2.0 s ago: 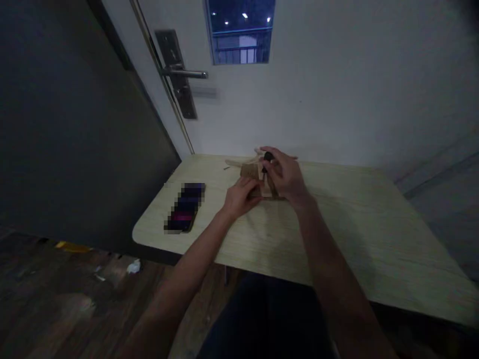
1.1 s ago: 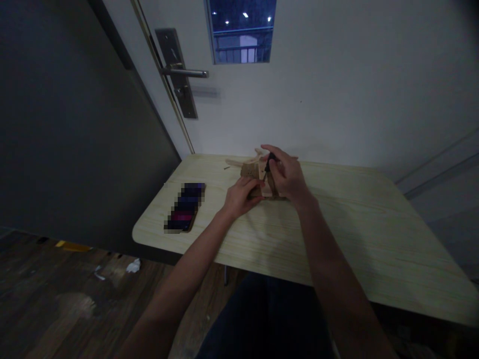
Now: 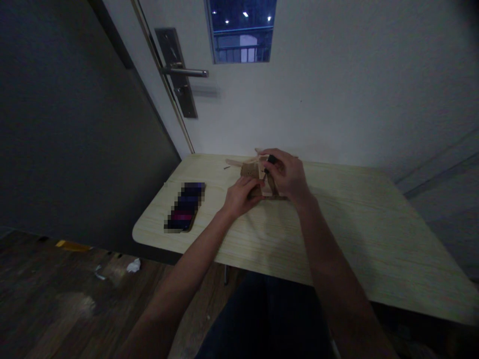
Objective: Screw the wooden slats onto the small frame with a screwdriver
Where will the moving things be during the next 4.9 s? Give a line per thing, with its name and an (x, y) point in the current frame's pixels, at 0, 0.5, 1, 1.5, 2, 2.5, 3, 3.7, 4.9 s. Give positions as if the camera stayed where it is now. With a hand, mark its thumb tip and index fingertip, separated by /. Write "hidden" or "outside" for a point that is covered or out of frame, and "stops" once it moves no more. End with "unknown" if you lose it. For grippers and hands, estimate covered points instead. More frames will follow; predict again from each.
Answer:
right hand: (262, 163)/(259, 156) (264, 161)/(261, 159) (262, 162)/(262, 163) (270, 160)/(261, 158) (262, 160)/(266, 160) (272, 152)/(266, 150) (269, 158)/(269, 155) (272, 152)/(262, 147) (264, 154)/(265, 152)

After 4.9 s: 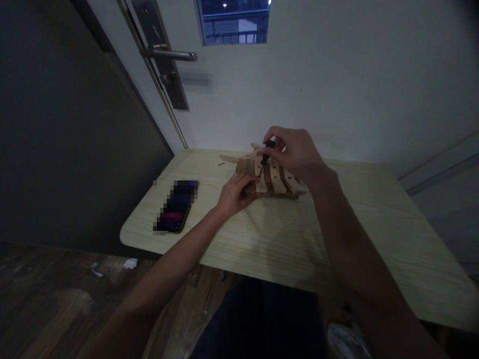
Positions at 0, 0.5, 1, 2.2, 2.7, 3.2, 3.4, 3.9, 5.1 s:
right hand: (260, 149)/(262, 147) (267, 148)/(258, 136) (252, 151)/(264, 151) (257, 156)/(256, 158) (255, 155)/(261, 157) (260, 156)/(255, 149) (259, 158)/(254, 150) (247, 156)/(265, 153) (263, 155)/(255, 150)

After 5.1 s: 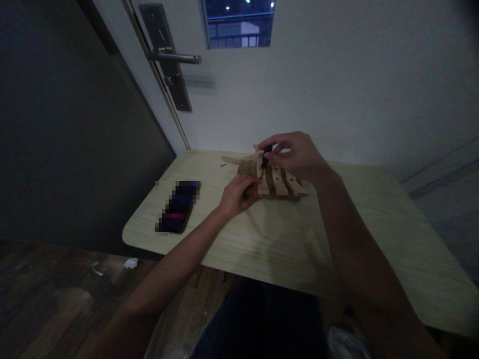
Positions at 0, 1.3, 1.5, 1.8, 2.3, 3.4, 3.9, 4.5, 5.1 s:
right hand: (265, 156)/(257, 151) (259, 152)/(267, 151) (262, 153)/(256, 150) (260, 157)/(261, 152) (263, 149)/(255, 146) (251, 156)/(263, 159) (261, 161)/(259, 149) (259, 154)/(253, 151) (255, 150)/(262, 156)

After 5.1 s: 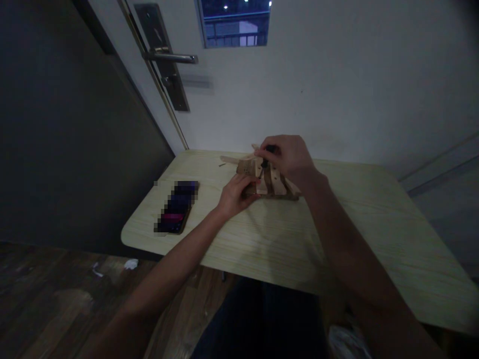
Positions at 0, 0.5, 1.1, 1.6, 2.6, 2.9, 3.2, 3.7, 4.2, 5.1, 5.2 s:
right hand: (252, 150)/(259, 156) (254, 152)/(258, 153) (252, 158)/(254, 155) (250, 156)/(255, 146) (250, 155)/(261, 150) (255, 153)/(255, 148) (263, 153)/(253, 147) (256, 152)/(255, 149) (253, 154)/(260, 154) (262, 159)/(254, 143) (262, 158)/(254, 147)

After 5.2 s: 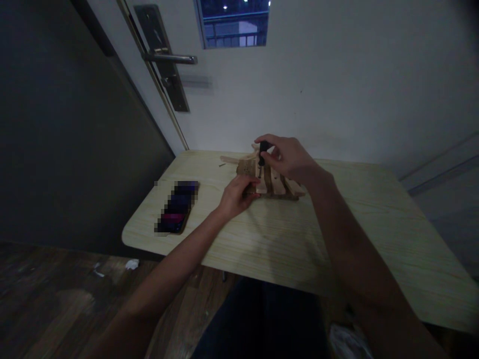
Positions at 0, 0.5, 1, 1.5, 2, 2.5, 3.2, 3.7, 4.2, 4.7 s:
right hand: (263, 157)/(254, 146) (261, 155)/(254, 147) (255, 156)/(257, 152) (261, 155)/(253, 149) (252, 155)/(260, 154) (256, 157)/(256, 148) (257, 155)/(255, 144) (260, 155)/(251, 146) (253, 152)/(254, 150) (251, 154)/(260, 154)

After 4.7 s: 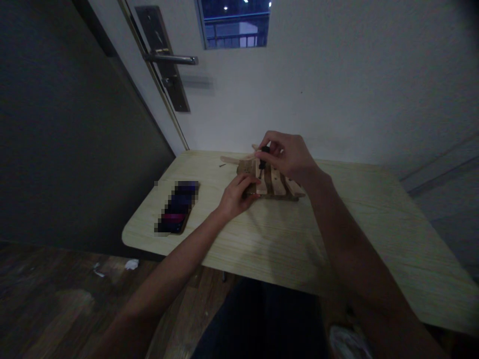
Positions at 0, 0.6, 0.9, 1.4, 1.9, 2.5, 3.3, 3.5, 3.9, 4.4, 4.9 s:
right hand: (251, 155)/(261, 154) (254, 155)/(256, 158) (260, 158)/(258, 160) (258, 161)/(269, 157) (256, 157)/(253, 157) (254, 155)/(261, 154) (252, 153)/(263, 156) (255, 154)/(262, 156) (257, 156)/(263, 158) (261, 152)/(262, 148) (262, 155)/(260, 149)

